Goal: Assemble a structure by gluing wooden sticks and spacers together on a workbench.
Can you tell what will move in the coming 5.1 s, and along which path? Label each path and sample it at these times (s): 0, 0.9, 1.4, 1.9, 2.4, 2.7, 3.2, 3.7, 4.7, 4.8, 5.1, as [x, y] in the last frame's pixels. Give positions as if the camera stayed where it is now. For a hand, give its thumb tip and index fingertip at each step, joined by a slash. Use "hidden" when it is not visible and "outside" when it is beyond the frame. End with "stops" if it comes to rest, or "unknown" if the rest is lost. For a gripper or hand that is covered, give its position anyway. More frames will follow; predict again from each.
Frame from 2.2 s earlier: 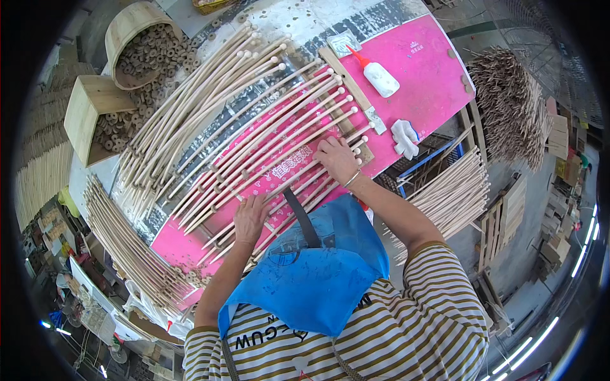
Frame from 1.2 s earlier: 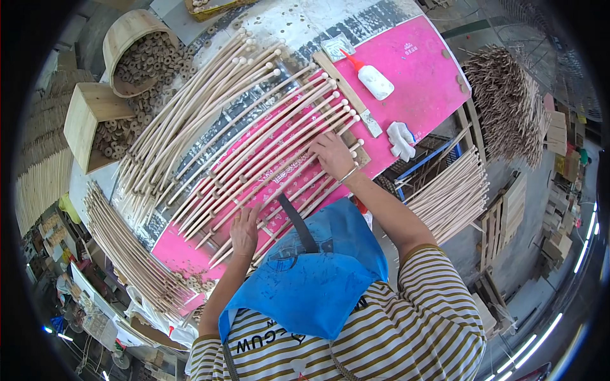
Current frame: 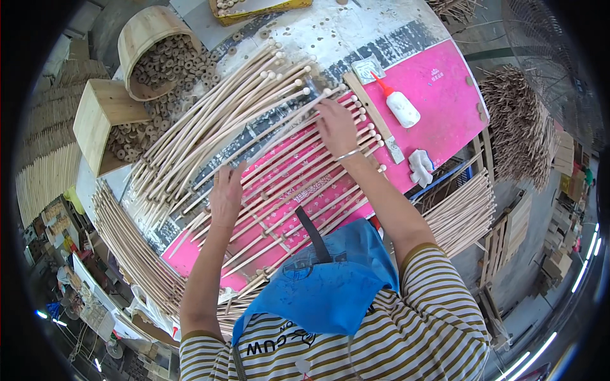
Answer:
ball-tipped wooden stick: hidden [226, 134] [224, 135] [241, 135] [239, 133] [243, 131] [232, 130] [253, 137] [258, 136] [252, 143] [252, 143]
left hand: [235, 181]/[242, 163] [252, 152]/[261, 135] [205, 151]/[208, 137] [229, 162]/[235, 146] [214, 154]/[216, 141] [208, 153]/[210, 141] [199, 155]/[201, 145] [236, 155]/[244, 139] [244, 155]/[246, 130] [244, 157]/[247, 133] [281, 217]/[286, 205]
right hand: [321, 118]/[319, 106] [300, 125]/[290, 111] [292, 106]/[285, 100] [320, 116]/[317, 104] [319, 103]/[315, 99] [324, 101]/[324, 95] [318, 107]/[323, 92] [320, 118]/[318, 115] [370, 139]/[369, 129] [384, 153]/[384, 143] [381, 179]/[387, 167]

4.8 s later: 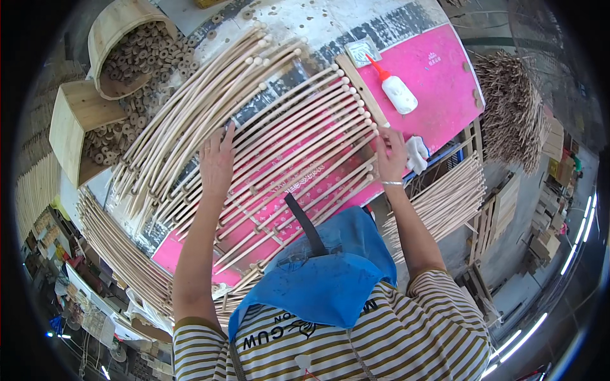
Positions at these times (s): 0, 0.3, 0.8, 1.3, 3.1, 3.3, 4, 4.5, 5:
ball-tipped wooden stick: hidden [328, 225] [328, 225] [328, 225] [301, 212] [298, 207] stops
ball-tipped wooden stick: hidden [308, 206] [308, 206] [309, 209] [292, 199] stops
ball-tipped wooden stick: [289, 208] [293, 200] [289, 200] [278, 195] hidden hidden hidden hidden hidden
left hand: [229, 149]/[231, 124] [273, 209]/[277, 197] [272, 213]/[277, 197] [291, 232]/[292, 217] [287, 211]/[292, 192] [284, 208]/[289, 188] [279, 199]/[279, 178] [255, 190]/[248, 171] [234, 159]/[223, 136]
right hand: [380, 139]/[380, 130] [375, 166]/[381, 154] [370, 139]/[374, 137] [366, 170]/[371, 159] [379, 137]/[384, 133] [375, 151]/[379, 141] [360, 121]/[364, 112] [361, 105]/[365, 102] [344, 84]/[350, 84]

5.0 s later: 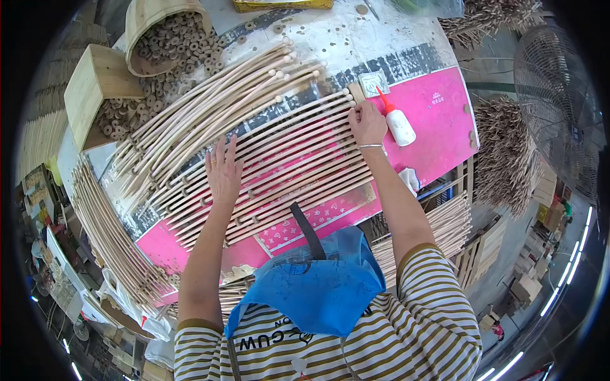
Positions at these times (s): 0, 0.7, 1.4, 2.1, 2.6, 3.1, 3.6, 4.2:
white glue bottle with red nozzle: [398, 126] [396, 121] [363, 119] [359, 119] [363, 127] [365, 135] [367, 141] [369, 149]
left hand: [239, 161]/[233, 137] [245, 172]/[237, 147] [262, 167]/[251, 132] stops
right hand: [353, 110]/[358, 111] [389, 135]/[410, 119] [365, 132]/[376, 112] [361, 130]/[371, 110] [365, 137]/[375, 119] [367, 144]/[378, 127] [369, 151]/[380, 134] [370, 159]/[382, 143]

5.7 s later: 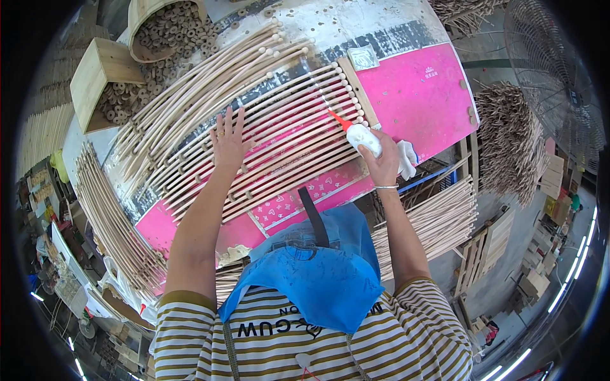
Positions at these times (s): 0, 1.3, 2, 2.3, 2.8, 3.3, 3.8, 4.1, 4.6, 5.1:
white glue bottle with red nozzle: [361, 138] [367, 155] [370, 164] [371, 166] [375, 172] [376, 178] [377, 180] [378, 184] [379, 189] [386, 178]
right hand: [362, 147]/[374, 132] [367, 164]/[380, 150] [369, 173]/[382, 159] [369, 175]/[382, 162] [373, 182]/[387, 168] [374, 187]/[388, 173] [373, 190]/[388, 178] [375, 193]/[389, 180] [375, 198]/[388, 186] [384, 187]/[397, 175]

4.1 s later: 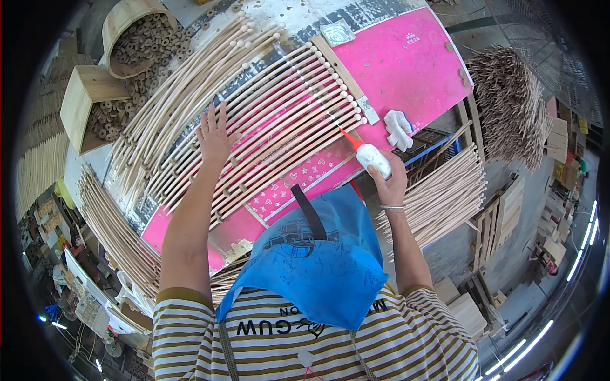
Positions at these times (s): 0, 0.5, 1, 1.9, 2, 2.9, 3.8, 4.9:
white glue bottle with red nozzle: [372, 158] [374, 164] [380, 150] [375, 74] [373, 74] stops
ball-tipped wooden stick: [267, 184] [267, 184] [267, 184] [267, 184] [267, 184] [242, 202] [247, 221] [244, 327]
right hand: [370, 168]/[383, 153] [372, 174]/[384, 159] [379, 161]/[392, 147] [374, 80]/[386, 71] [372, 81]/[384, 71] [283, 191]/[276, 186] [314, 162]/[307, 154] [216, 251]/[223, 249]

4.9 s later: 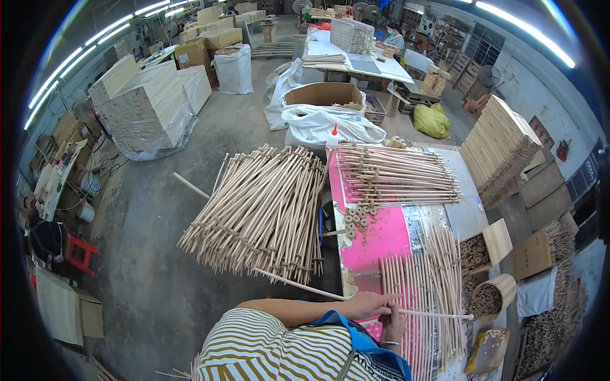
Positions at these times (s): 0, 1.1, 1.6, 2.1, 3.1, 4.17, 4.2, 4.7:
ball-tipped wooden stick: [367, 304] [390, 284] [402, 311] [395, 325] [386, 338] [374, 341] stops
left hand: [388, 312]/[396, 295] [349, 286]/[355, 287] [345, 295]/[348, 297] [349, 299]/[354, 299] [365, 310]/[369, 311] [370, 343]/[374, 342] [371, 342]/[375, 341] [381, 338]/[381, 338]
right hand: [397, 306]/[388, 306] [396, 287]/[397, 277] [433, 317]/[436, 307] [428, 343]/[431, 336] [400, 375]/[405, 370] outside stops

